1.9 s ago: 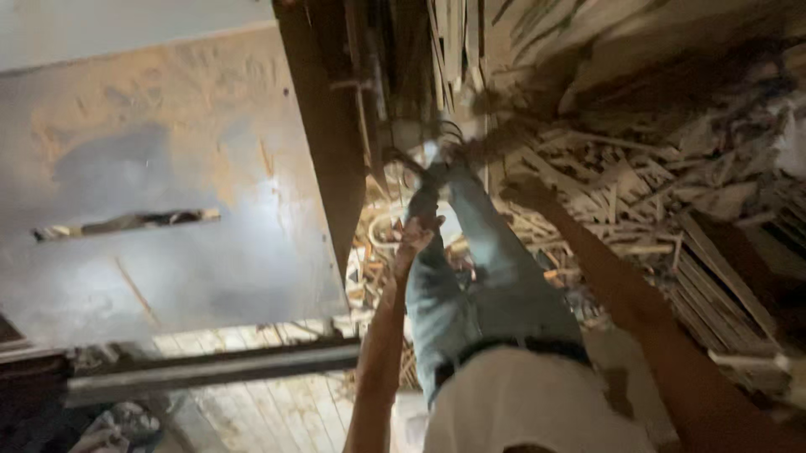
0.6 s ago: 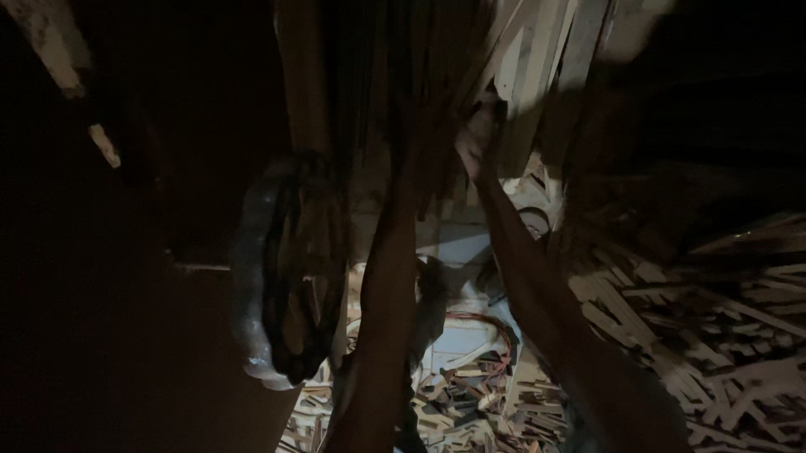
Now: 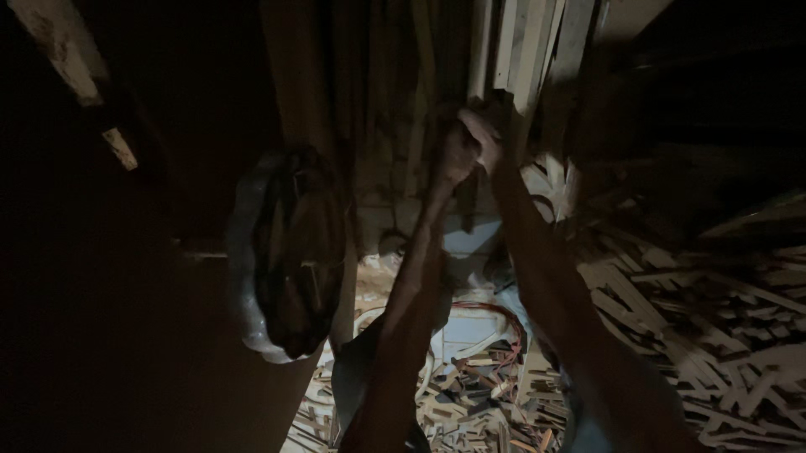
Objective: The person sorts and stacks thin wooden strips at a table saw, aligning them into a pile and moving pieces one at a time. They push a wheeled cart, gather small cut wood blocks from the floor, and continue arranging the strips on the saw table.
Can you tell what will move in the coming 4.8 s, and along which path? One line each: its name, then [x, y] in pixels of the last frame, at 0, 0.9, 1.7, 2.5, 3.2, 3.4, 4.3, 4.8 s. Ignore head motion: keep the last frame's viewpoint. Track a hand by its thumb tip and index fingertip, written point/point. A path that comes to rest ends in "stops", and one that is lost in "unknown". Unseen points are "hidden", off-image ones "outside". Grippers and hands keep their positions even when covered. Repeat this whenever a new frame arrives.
bundle of thin wooden strips: [504, 50] [510, 68] [540, 88] [525, 101] [540, 97] [550, 100] [549, 110] [522, 120]
left hand: [506, 112]/[504, 87] [490, 123]/[472, 109] [404, 253]/[418, 242] [404, 224]/[414, 215] [499, 216]/[487, 201] [420, 233]/[433, 224] [411, 185]/[432, 190] [504, 239]/[492, 234]
right hand: [437, 120]/[454, 111] [444, 139]/[458, 127] [521, 168]/[511, 169] [496, 162]/[488, 162] [503, 135]/[497, 132] [502, 127]/[497, 125] [519, 160]/[514, 155] [513, 158]/[508, 152]

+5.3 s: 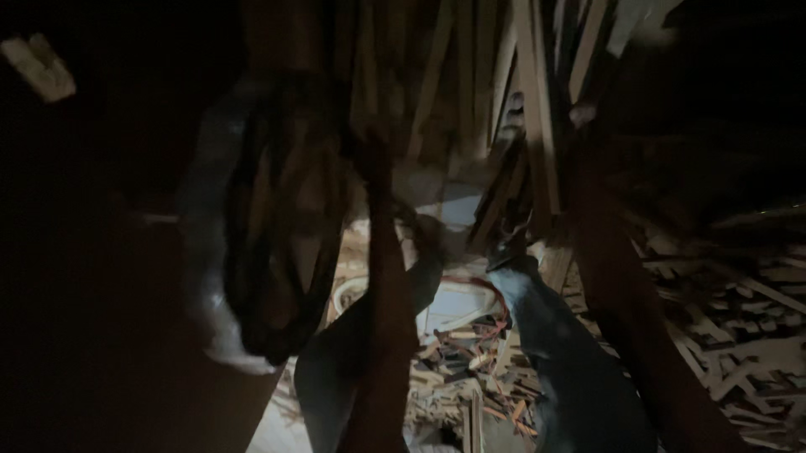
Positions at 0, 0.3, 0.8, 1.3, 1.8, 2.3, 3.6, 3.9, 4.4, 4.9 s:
bundle of thin wooden strips: [554, 76] [565, 78] [531, 90] [658, 140] [570, 153] [547, 133] hidden hidden hidden hidden
left hand: [405, 208]/[424, 195] [380, 158]/[399, 140] [516, 120]/[480, 101] [673, 279]/[635, 213] [567, 201]/[530, 179] [427, 201]/[493, 175] unknown
right hand: [535, 127]/[530, 117] [544, 126]/[539, 115] [497, 117]/[497, 99] [583, 242]/[582, 211] [528, 197]/[531, 175] [535, 211]/[537, 193] outside outside outside unknown

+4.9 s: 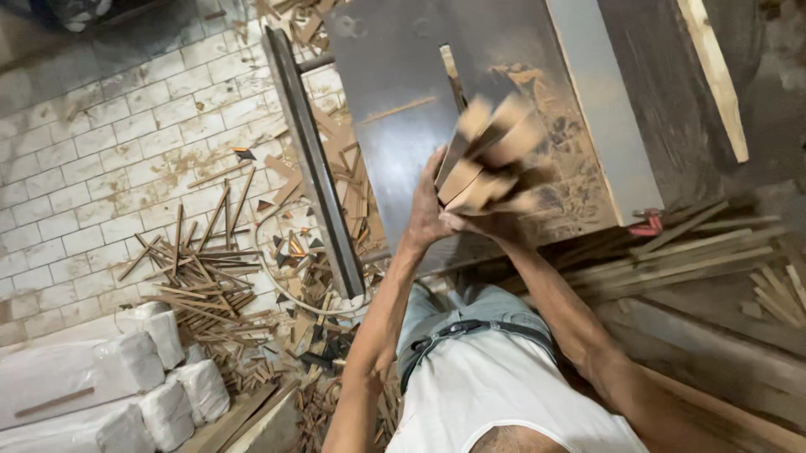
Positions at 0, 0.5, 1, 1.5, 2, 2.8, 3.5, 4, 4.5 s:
bundle of thin wooden strips: [485, 170] [454, 149] [476, 219] [437, 235] [437, 243] stops
set of dark-faced wooden strips: hidden hidden hidden hidden hidden [435, 215] [427, 194] [423, 190] [423, 187]
left hand: [475, 214]/[443, 148] [469, 186]/[426, 122] [462, 246]/[461, 198] [428, 253]/[436, 222] [432, 261]/[424, 231] [419, 227]/[410, 210] [405, 205]/[406, 186] [398, 218]/[387, 205] [362, 205]/[369, 188]
right hand: [454, 201]/[459, 179] [454, 163]/[455, 137] [547, 197]/[545, 187] [550, 234]/[559, 201] [535, 236]/[534, 213] [529, 204]/[527, 183] [516, 177]/[516, 164] [530, 182]/[535, 173] [519, 176]/[527, 154]

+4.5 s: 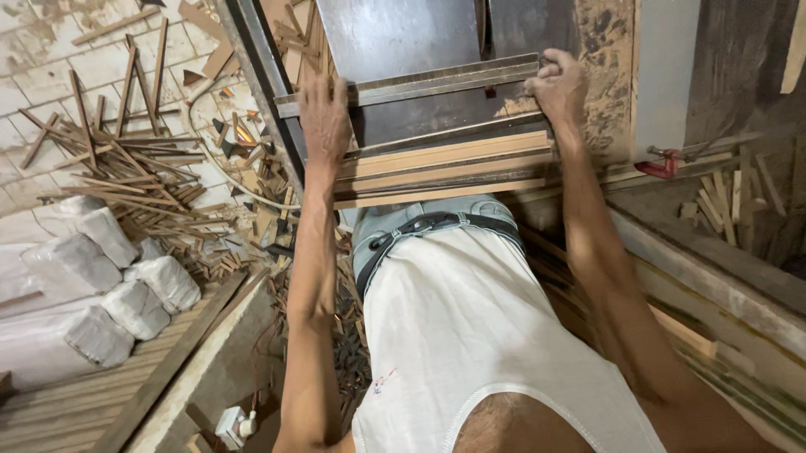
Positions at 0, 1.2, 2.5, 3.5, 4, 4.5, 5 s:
left hand: [331, 105]/[339, 82] [345, 127]/[344, 116] [365, 143]/[364, 117] [373, 173]/[364, 163] [371, 158]/[359, 157] [372, 168]/[363, 147] [364, 158]/[361, 140]
right hand: [528, 78]/[542, 48] [534, 92]/[541, 69] [543, 114]/[549, 91] [534, 155]/[543, 126] [538, 131]/[542, 114] [544, 133]/[538, 106] [535, 123]/[535, 99]

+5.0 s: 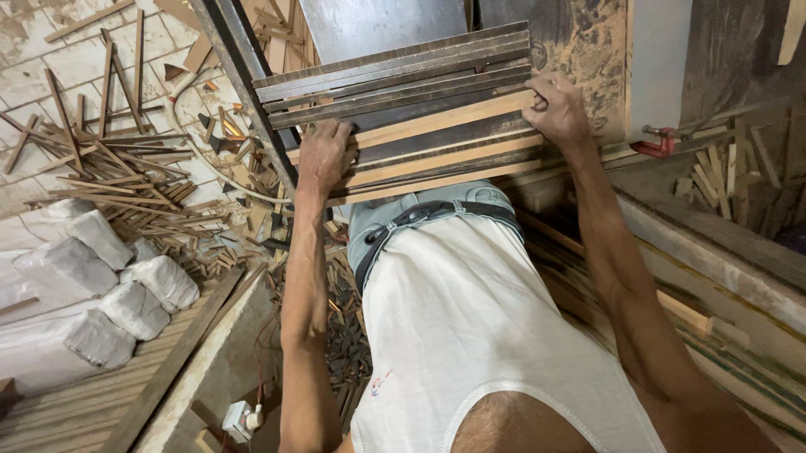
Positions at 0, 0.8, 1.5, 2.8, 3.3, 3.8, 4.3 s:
set of dark-faced wooden strips: [395, 76] [395, 76] [395, 76] [400, 93] [401, 95] [403, 94] [401, 88]
left hand: [352, 147]/[348, 128] [360, 145]/[351, 132] [353, 149]/[351, 127] [330, 127]/[325, 73] [345, 130]/[325, 76] [323, 106]/[336, 55] [343, 118]/[334, 58]
right hand: [526, 102]/[526, 77] [529, 102]/[528, 79] [529, 99]/[530, 83] [515, 97]/[527, 29] [518, 100]/[530, 45] [528, 81]/[536, 32] [528, 67]/[538, 47]

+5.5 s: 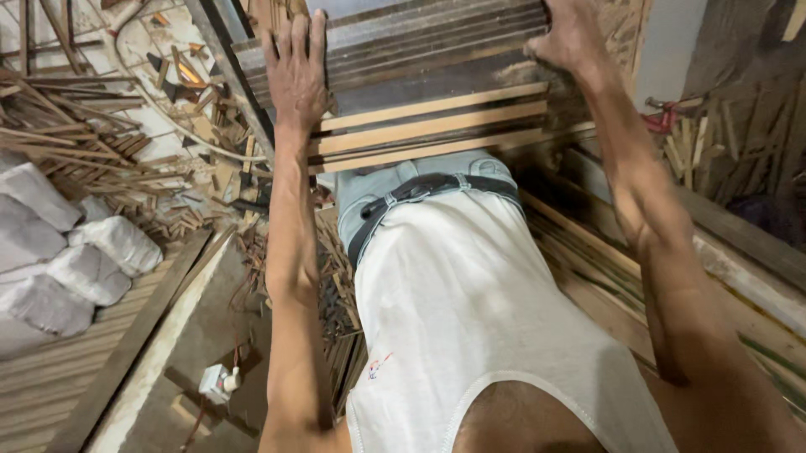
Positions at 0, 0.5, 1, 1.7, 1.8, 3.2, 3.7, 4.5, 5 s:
set of dark-faced wooden strips: [397, 44] [393, 37] [387, 40] [386, 31] [385, 28] outside outside [331, 28] [195, 168]
left hand: [309, 59]/[314, 13] [316, 71]/[307, 10] [312, 75]/[306, 7] [387, 79]/[360, 8] [386, 76]/[358, 4] [371, 28]/outside [364, 5]/outside [357, 75]/outside [202, 152]/[200, 165]

